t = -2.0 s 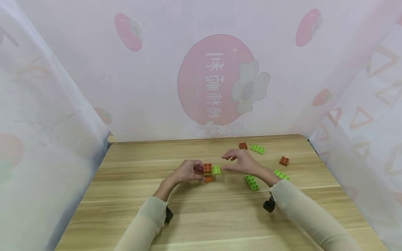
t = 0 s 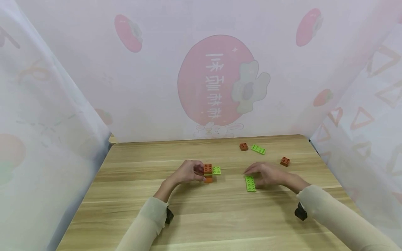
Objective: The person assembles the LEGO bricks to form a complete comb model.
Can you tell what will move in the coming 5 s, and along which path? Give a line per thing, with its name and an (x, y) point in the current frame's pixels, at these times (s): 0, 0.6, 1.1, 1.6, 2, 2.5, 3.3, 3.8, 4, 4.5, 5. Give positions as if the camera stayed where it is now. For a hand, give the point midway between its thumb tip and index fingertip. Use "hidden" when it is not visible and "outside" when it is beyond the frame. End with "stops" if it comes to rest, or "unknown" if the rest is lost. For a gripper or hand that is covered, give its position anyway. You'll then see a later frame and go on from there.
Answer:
lime green 2x4 LEGO plate: (251, 183) (247, 184) (246, 184) (243, 180) (239, 173) (232, 166) (220, 163) (215, 164) (213, 165) stops
right hand: (242, 179) (238, 182) (237, 184) (235, 179) (231, 173) (224, 167) (212, 165) (207, 164) (205, 165) (205, 167) (203, 167)

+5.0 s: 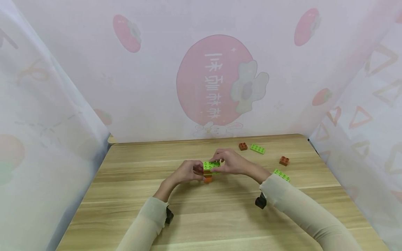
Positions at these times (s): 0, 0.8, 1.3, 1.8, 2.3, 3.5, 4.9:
right hand: (202, 166) (200, 166) (200, 166) (200, 166) (200, 166) (220, 149) (234, 146)

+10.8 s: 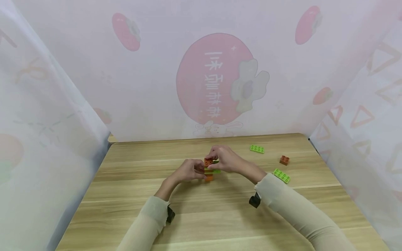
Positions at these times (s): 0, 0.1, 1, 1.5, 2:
right hand: (199, 164) (199, 164) (199, 163) (200, 164) (208, 157)

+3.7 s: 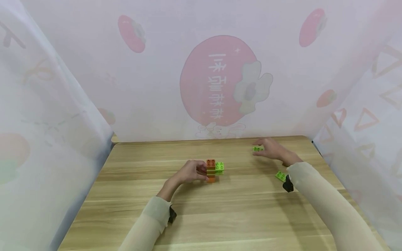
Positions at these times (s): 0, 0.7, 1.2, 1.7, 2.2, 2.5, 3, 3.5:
lime green 2x4 LEGO plate: (259, 149) (260, 150) (260, 150) (259, 151) (257, 153) (254, 152) (248, 151) (240, 151)
right hand: (245, 148) (249, 151) (250, 151) (250, 151) (249, 152) (246, 152) (239, 151) (231, 151)

